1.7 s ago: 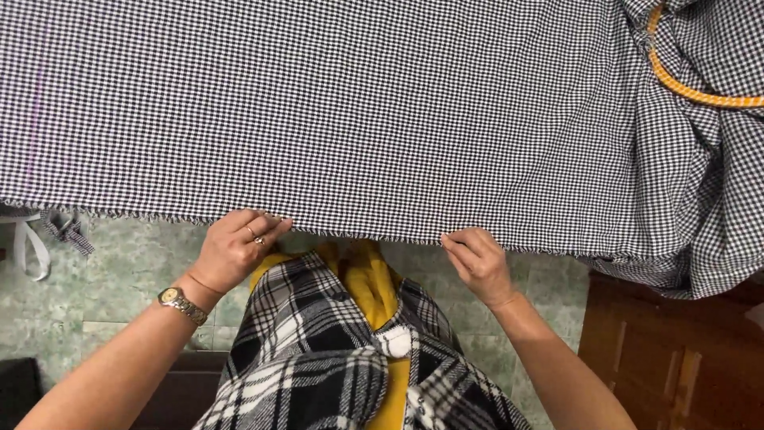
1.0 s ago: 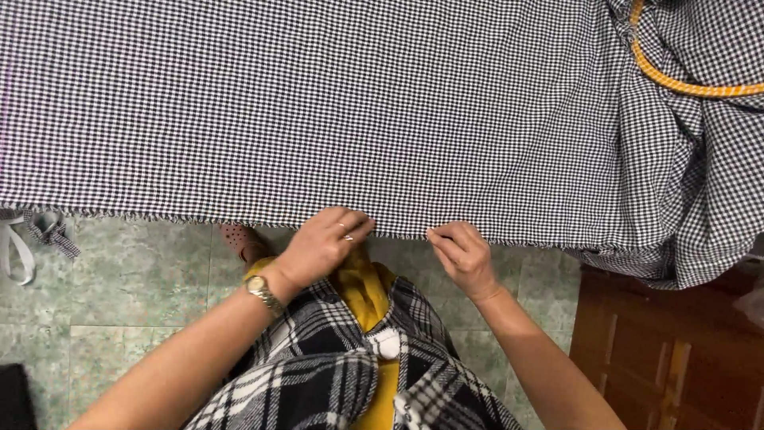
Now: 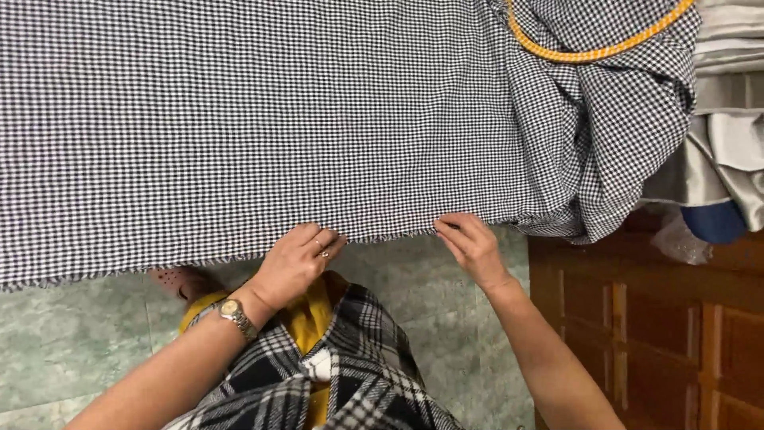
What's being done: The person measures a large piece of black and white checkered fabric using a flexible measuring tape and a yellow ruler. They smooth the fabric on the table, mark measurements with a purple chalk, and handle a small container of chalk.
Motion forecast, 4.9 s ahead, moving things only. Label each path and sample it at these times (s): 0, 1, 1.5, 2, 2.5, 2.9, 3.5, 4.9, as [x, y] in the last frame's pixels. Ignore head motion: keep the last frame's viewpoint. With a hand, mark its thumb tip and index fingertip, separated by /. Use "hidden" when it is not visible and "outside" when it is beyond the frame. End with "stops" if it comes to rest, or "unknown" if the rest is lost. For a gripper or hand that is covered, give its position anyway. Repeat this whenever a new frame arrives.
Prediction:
large black and white checkered fabric: [239, 113] [242, 116] [246, 110] [244, 107] [234, 93] [198, 136] stops
left hand: [334, 247]/[342, 240] [355, 245]/[359, 241] [373, 253]/[367, 255] [371, 251]/[360, 258] [370, 255]/[364, 257] [358, 224]/[354, 167] [202, 201]/[178, 145] outside
right hand: [440, 231]/[436, 222] [489, 233]/[489, 220] [492, 229]/[486, 218] [490, 230]/[486, 228] [482, 209]/[481, 211] [384, 152]/[396, 116] [367, 134]/[385, 98] outside

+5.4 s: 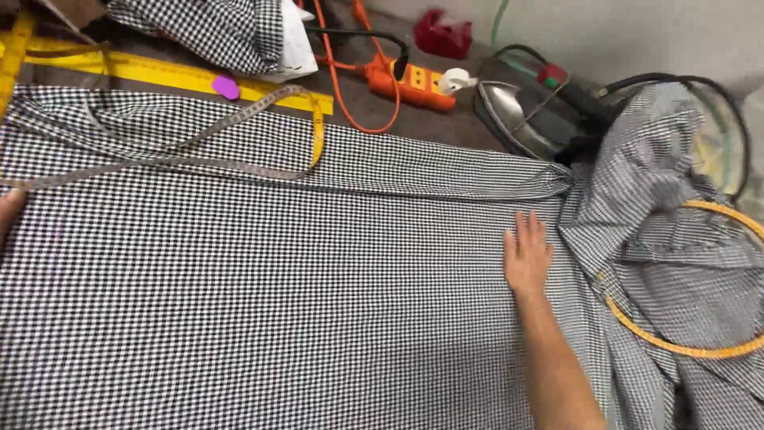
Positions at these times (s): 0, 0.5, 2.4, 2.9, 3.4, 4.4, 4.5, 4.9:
yellow ruler: [161, 74] [161, 74] [161, 74] [160, 50] [148, 49] [187, 384] outside outside
purple tailor's chalk: [226, 87] [226, 87] [218, 92] hidden hidden hidden hidden outside
right hand: [507, 231]/[518, 210] [453, 249]/[463, 222] [225, 102]/[221, 80] [227, 92]/[214, 69] [156, 72]/[139, 62] [235, 398]/[235, 395] outside outside

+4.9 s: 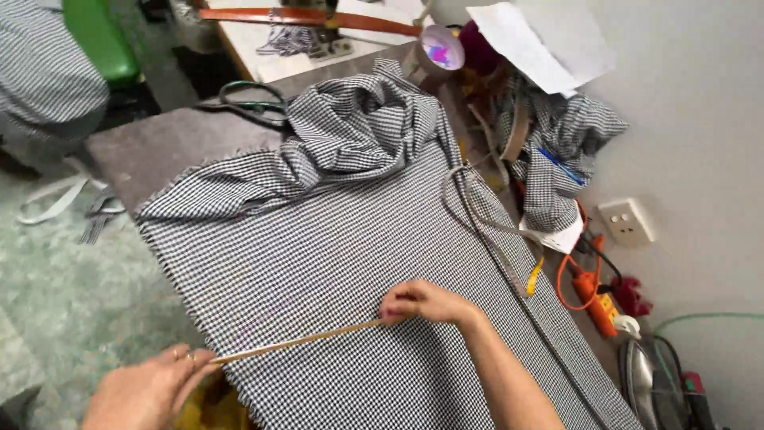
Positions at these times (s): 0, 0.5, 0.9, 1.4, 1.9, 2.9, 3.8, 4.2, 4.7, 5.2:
yellow ruler: [316, 338] [343, 302] [323, 301] [326, 287] [350, 275] [357, 270] [341, 287] [339, 286] [336, 284] [332, 288]
purple tailor's chalk: [389, 313] [492, 253] [546, 222] [466, 218] [450, 205] [451, 205] [459, 198] [456, 197] [463, 205] [445, 259]
flexible measuring tape: [489, 221] [481, 217] [528, 226] [503, 230] stops
left hand: [213, 376]/[214, 354] [204, 369]/[226, 334] [241, 358]/[252, 316] [234, 361]/[238, 327] [208, 359]/[203, 351] [216, 353]/[210, 347] [218, 369]/[209, 375] [214, 368]/[206, 376] [221, 368]/[224, 347] [217, 375]/[227, 350]
right hand: [389, 308]/[380, 313] [452, 219]/[455, 210] [549, 211]/[559, 204] [462, 217]/[468, 215] [448, 211]/[450, 210] [448, 210]/[451, 211] [456, 197]/[456, 198] [454, 196]/[453, 196] [459, 207]/[463, 207] [440, 257]/[442, 254]

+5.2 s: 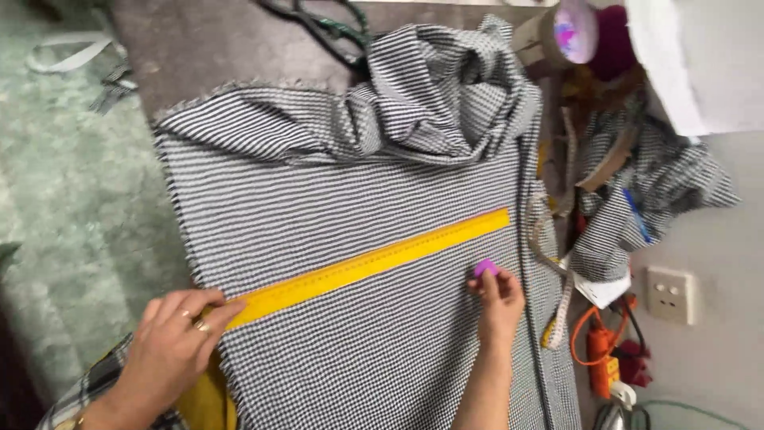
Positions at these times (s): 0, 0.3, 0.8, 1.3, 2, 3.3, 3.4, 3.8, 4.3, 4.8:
yellow ruler: [364, 265] [366, 258] [365, 256] [365, 257] [367, 260] [386, 260] [391, 253] stops
purple tailor's chalk: [486, 270] [490, 286] [514, 282] stops
left hand: [223, 324]/[241, 303] [222, 307]/[238, 286] [219, 305]/[230, 284] [225, 306]/[227, 289] [226, 305]/[230, 290] [231, 312]/[244, 292] [224, 296]/[238, 272] [310, 216]/[328, 207] [315, 204]/[341, 205] [315, 231]/[364, 212]
right hand: [487, 270]/[488, 266] [491, 288]/[489, 283] [516, 283]/[517, 280] [505, 219]/[510, 219] [503, 218]/[509, 219] [499, 307]/[506, 305] [484, 336]/[489, 335] [387, 352]/[389, 348] [261, 332]/[265, 330] [219, 318]/[209, 327]

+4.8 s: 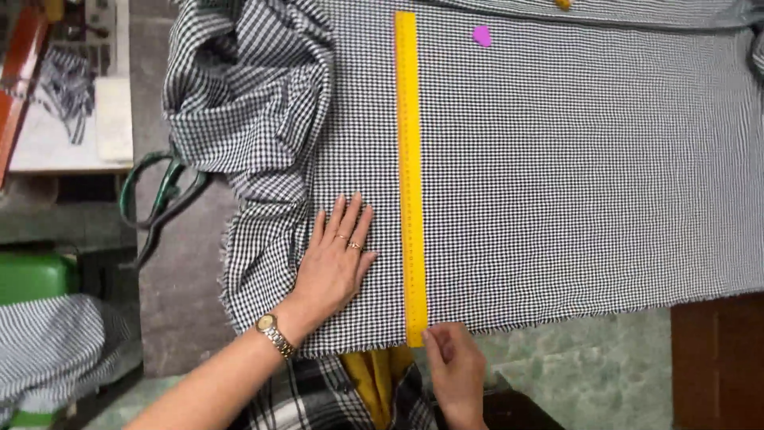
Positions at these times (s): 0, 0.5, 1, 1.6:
left hand: [377, 253]/[371, 206] [376, 235]/[366, 190] [379, 235]/[366, 188] [373, 231]/[357, 185]
right hand: [426, 335]/[430, 342] [422, 333]/[421, 354] [419, 328]/[411, 341] [422, 326]/[416, 340]

